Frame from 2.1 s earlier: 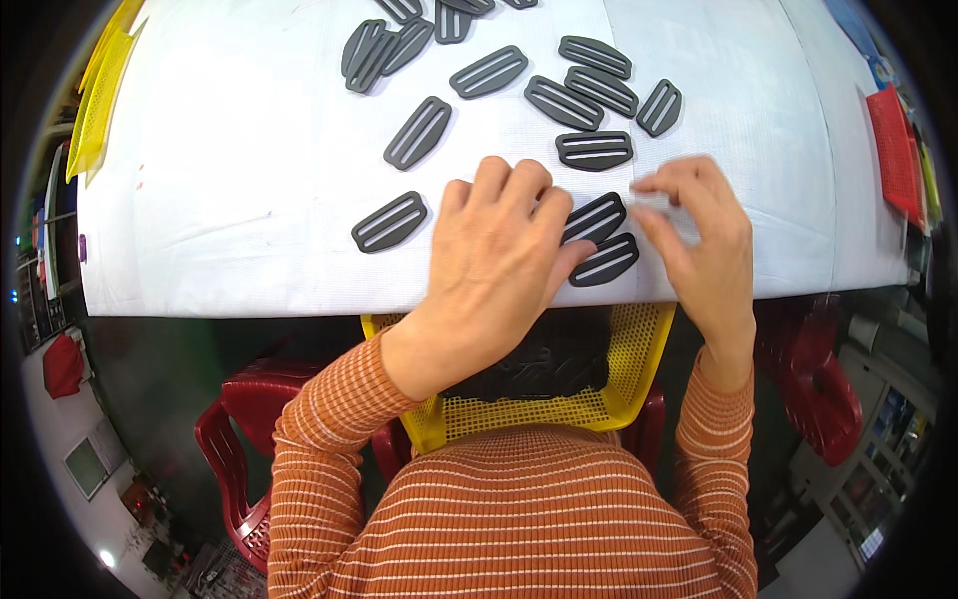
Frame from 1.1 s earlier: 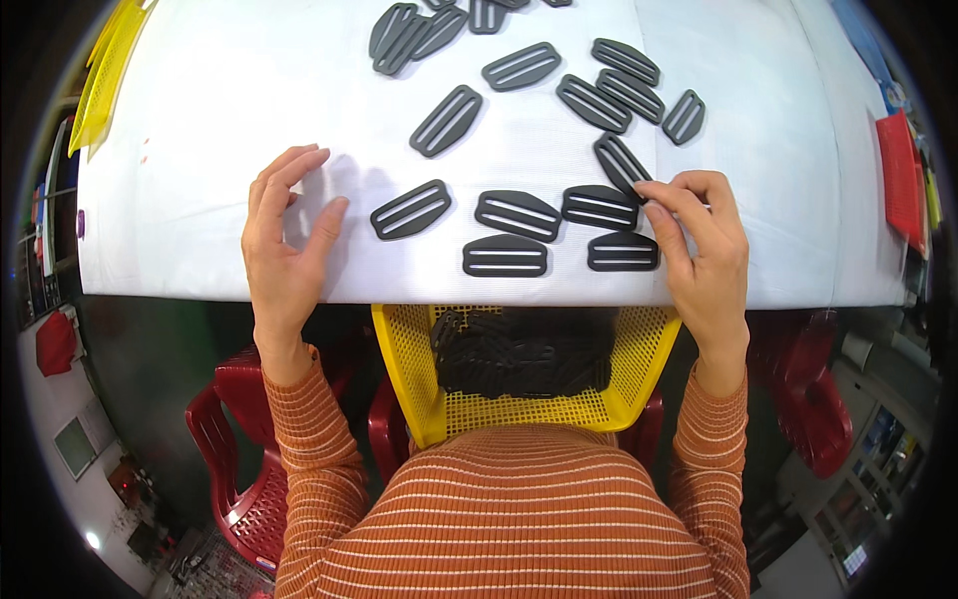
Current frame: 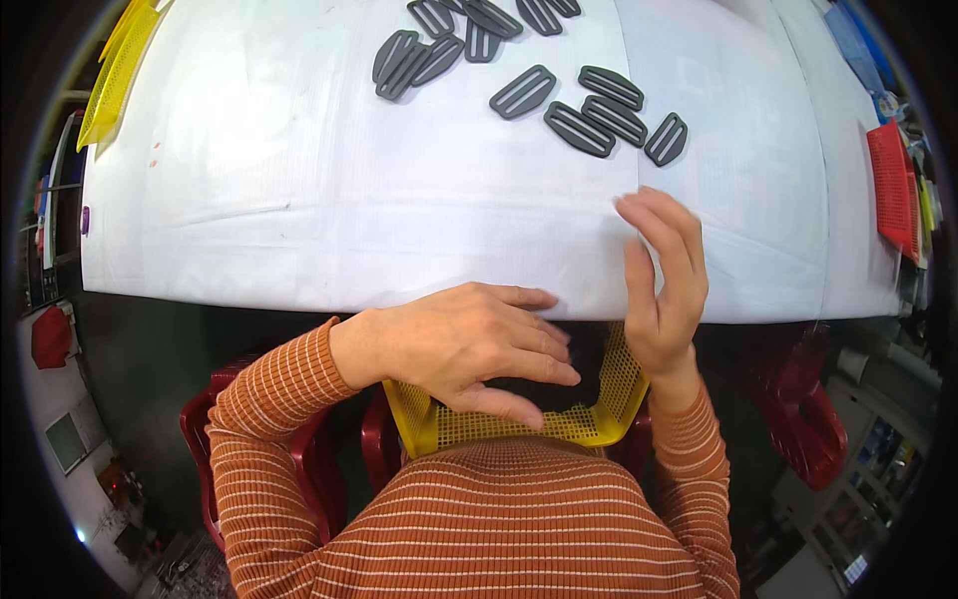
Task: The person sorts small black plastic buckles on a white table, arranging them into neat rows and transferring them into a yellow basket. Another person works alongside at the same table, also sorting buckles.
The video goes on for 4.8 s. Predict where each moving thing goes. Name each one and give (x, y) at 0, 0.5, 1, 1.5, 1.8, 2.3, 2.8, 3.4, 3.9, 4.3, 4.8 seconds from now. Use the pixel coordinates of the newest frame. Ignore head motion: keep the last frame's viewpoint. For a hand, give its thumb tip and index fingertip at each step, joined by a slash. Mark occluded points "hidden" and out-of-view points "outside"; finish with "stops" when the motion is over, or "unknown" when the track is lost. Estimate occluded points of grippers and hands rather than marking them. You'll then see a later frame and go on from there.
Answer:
black plastic buckle: (522, 91) (535, 90) (504, 157) (504, 157) (504, 157) (504, 157) (504, 157) (496, 179) hidden hidden hidden
black plastic buckle: (578, 129) (566, 159) (561, 220) (561, 220) (561, 220) (561, 220) (561, 220) hidden hidden hidden hidden
black plastic buckle: (614, 120) (614, 120) (614, 120) (610, 133) (603, 132) (578, 179) (578, 179) hidden hidden hidden hidden
black plastic buckle: (611, 87) (611, 87) (611, 87) (630, 80) (562, 85) (562, 85) (562, 85) (496, 115) hidden hidden hidden
black plastic buckle: (666, 138) (666, 138) (666, 138) (666, 138) (666, 138) (665, 139) (641, 137) hidden hidden hidden hidden
left hand: (535, 407)/(572, 357) (512, 110)/(514, 84) (510, 94)/(515, 80) (600, 77)/(608, 67) (532, 56)/(533, 43) (421, 158)/(434, 135) (441, 186)/(453, 159) (407, 167)/(412, 125) (496, 32)/outside (527, 126)/(548, 87) (471, 244)/(467, 194)
right hand: (618, 247)/(619, 202) (574, 193)/(586, 156) (600, 200)/(605, 181) (620, 162)/(632, 146) (593, 145)/(620, 134) (680, 131)/(693, 133) (635, 150)/(653, 113) (491, 249)/(468, 154) (562, 217)/(549, 145) (566, 94)/(546, 67) (560, 226)/(559, 185)

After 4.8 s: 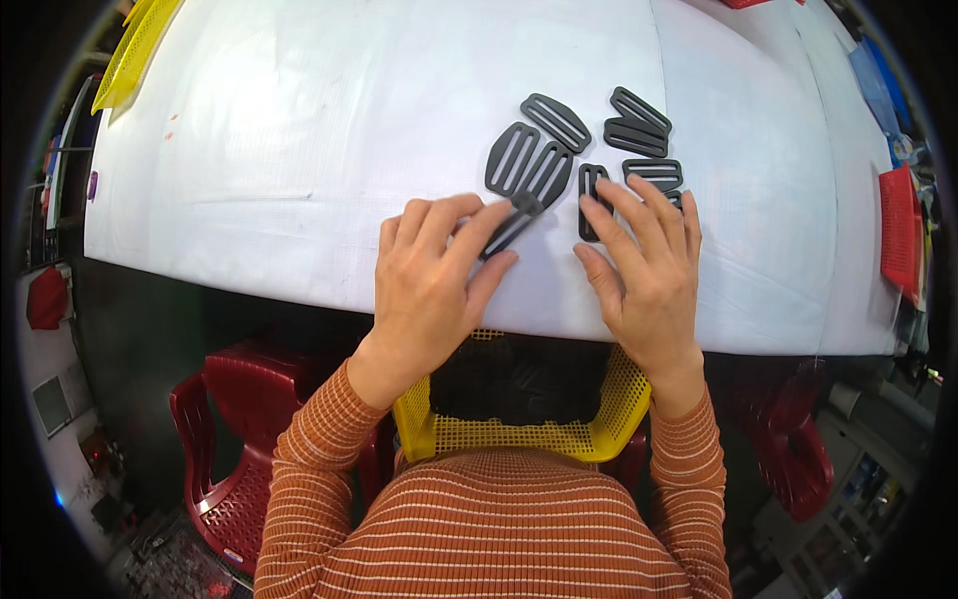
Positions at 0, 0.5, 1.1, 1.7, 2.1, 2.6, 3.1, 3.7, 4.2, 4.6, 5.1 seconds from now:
black plastic buckle: (512, 225) (489, 260) stops
black plastic buckle: (593, 202) (588, 238) (585, 222) (593, 233) stops
black plastic buckle: (546, 175) (546, 175) (551, 204) stops
black plastic buckle: (510, 157) (510, 157) (521, 147) (466, 171) hidden hidden hidden hidden (453, 169) stops
black plastic buckle: (555, 121) (555, 121) (555, 121) (543, 127) (548, 145) stops
black plastic buckle: (636, 136) (636, 136) (636, 136) (636, 136) (636, 136) (636, 136) (638, 115) (609, 112) (595, 109) stops
black plastic buckle: (641, 109) (641, 109) (641, 109) (641, 109) (633, 111) (681, 107) (685, 118) (689, 132) stops
black plastic buckle: (653, 174) (653, 174) (653, 174) (653, 174) (653, 174) (653, 174) (653, 174) (653, 174) (647, 170) (643, 169) (651, 195)
black plastic buckle: hidden hidden (653, 212) (653, 212) (653, 212) (653, 212) (653, 212) (653, 212) (653, 212) (653, 212) (641, 267)
left hand: (499, 260)/(501, 210) (456, 218)/(473, 189) (507, 192)/(534, 153) (426, 164)/(440, 136) (502, 124)/(523, 98) (562, 108)/(576, 86) (537, 97)/(540, 82) (564, 115)/(574, 105) (508, 60)/(525, 44) (430, 240)/(445, 214) (436, 279)/(453, 241)
right hand: (588, 250)/(592, 211) (593, 211)/(594, 184) (559, 259)/(560, 229) (576, 130)/(579, 121) (648, 117)/(653, 110) (688, 111)/(699, 113) (644, 121)/(656, 111) (624, 100)/(614, 102) (656, 177)/(660, 159) (667, 207)/(664, 170) (648, 292)/(663, 246)

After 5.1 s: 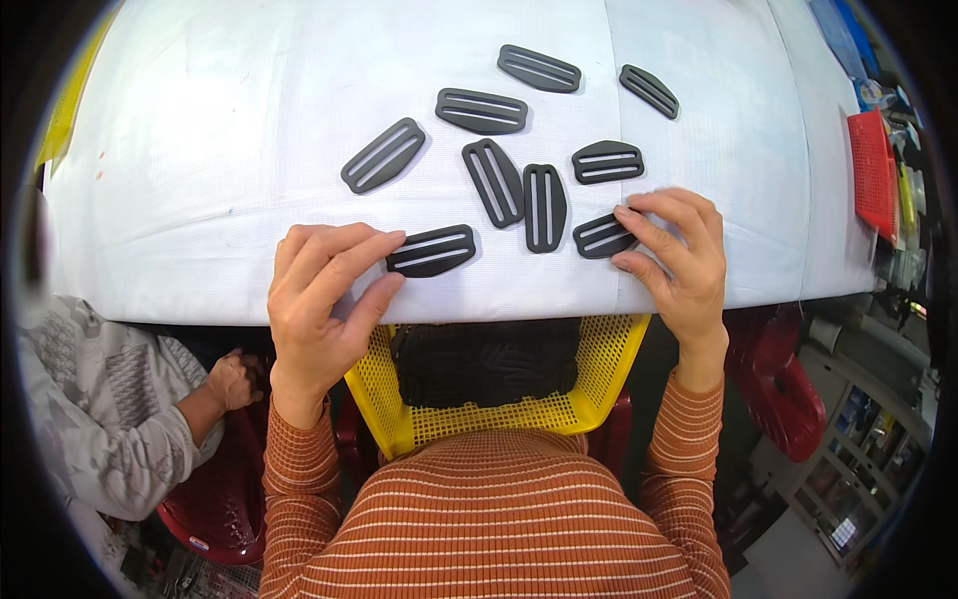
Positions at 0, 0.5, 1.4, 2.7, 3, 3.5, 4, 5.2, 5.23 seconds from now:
black plastic buckle: (431, 250) (426, 252) (456, 247) hidden (423, 244) stops
black plastic buckle: (543, 207) (543, 207) (543, 207) (543, 207) (556, 190) (563, 225) (555, 220) stops
black plastic buckle: (493, 183) (493, 183) (447, 169) (463, 194) stops
black plastic buckle: (608, 162) (608, 162) (608, 162) (608, 162) (608, 162) (601, 145) (599, 122) (596, 143) (596, 143)
black plastic buckle: (605, 235) (633, 216) stops
left hand: (383, 277)/(392, 235) (406, 292)/(404, 223) (429, 273)/(432, 232) (465, 232)/(476, 195) (559, 246)/(552, 195) (538, 264)/(552, 232) (512, 226)/(533, 193) (312, 225)/(299, 170) (315, 229)/(291, 166)
right hand: (615, 259)/(628, 209) (684, 216)/(689, 189) (478, 201)/(481, 166) (552, 59)/(554, 60) (648, 158)/(643, 121) (632, 176)/(639, 135) (631, 159)/(640, 133) (653, 222)/(660, 190) (654, 220)/(661, 186)

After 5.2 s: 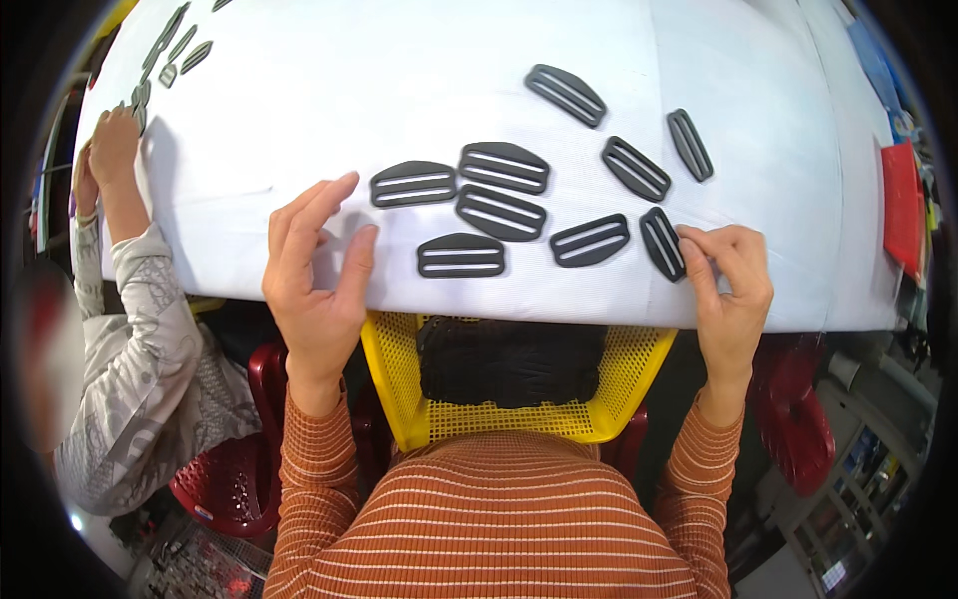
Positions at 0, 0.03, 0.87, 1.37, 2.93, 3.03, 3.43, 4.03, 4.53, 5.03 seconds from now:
yellow plastic basket: (513, 379) (513, 379) (513, 379) (513, 379) hidden hidden hidden hidden (854, 186) (837, 177)
black plastic buckle: (413, 184) (413, 184) (433, 188) hidden hidden hidden hidden hidden hidden hidden
left hand: (355, 230)/(345, 179) (358, 234)/(337, 174) (476, 310)/(408, 125) (525, 310)/(552, 152) (517, 19)/(520, 21) (513, 26)/(515, 28) (511, 30)/(517, 37) (510, 30)/(514, 33) (501, 46)/(508, 44) (501, 60)/(506, 56)
right hand: (683, 252)/(692, 221) (684, 250)/(694, 218) (613, 259)/(690, 134) (540, 275)/(550, 170) unknown

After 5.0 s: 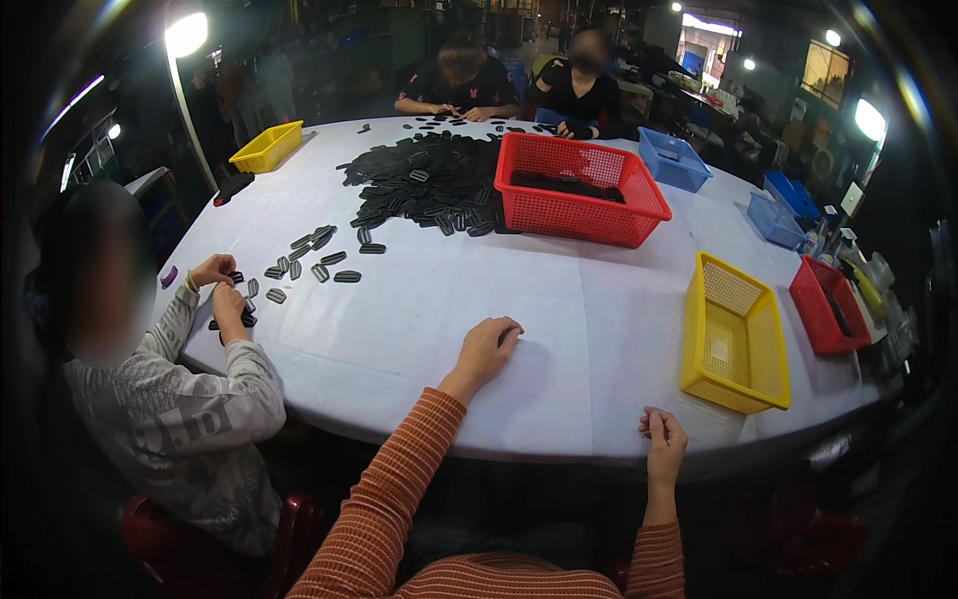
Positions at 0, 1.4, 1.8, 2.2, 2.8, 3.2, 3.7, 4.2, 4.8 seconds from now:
left hand: (515, 333)/(517, 332) (518, 342)/(525, 331) (492, 316)/(486, 279) (498, 332)/(515, 326) (497, 312)/(488, 270) (360, 189)/(339, 156) (420, 235)/(421, 224) (426, 239)/(430, 228) (422, 231)/(427, 220)
right hand: (658, 411)/(647, 410) (591, 406)/(589, 403) (590, 406)/(589, 403) (592, 405)/(590, 402) (597, 404)/(595, 403) (602, 407)/(599, 405) (489, 292)/(483, 280) (477, 193)/(508, 180) (473, 191)/(505, 187)

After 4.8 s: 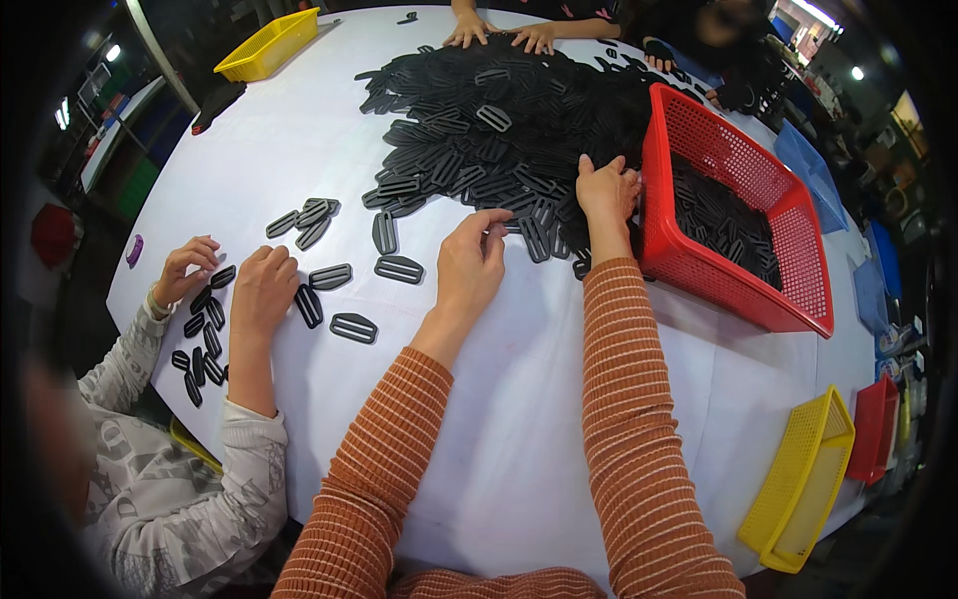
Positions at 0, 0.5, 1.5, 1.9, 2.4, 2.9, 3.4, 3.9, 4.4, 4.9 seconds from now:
heap of black plastic buckles: (516, 183) (502, 190) (519, 192) (522, 213) (502, 263) (481, 353) (498, 364) (483, 361) (482, 359) (484, 348)
left hand: (496, 232)/(507, 213) (405, 127)/(384, 131) (458, 112)/(436, 127) (497, 125)/(477, 135) (503, 173)/(486, 173) (474, 284)/(478, 271) (480, 310)/(488, 301) (487, 297)/(493, 289) (466, 151)/(449, 127) (483, 232)/(488, 207)
right hand: (584, 159)/(629, 162) (585, 160)/(629, 158) (582, 154)/(622, 154) (564, 159)/(598, 139) (513, 199)/(530, 165) (497, 325)/(504, 275) (548, 206)/(569, 179) (554, 228)/(568, 209) (532, 303)/(557, 267) (575, 291)/(607, 261)

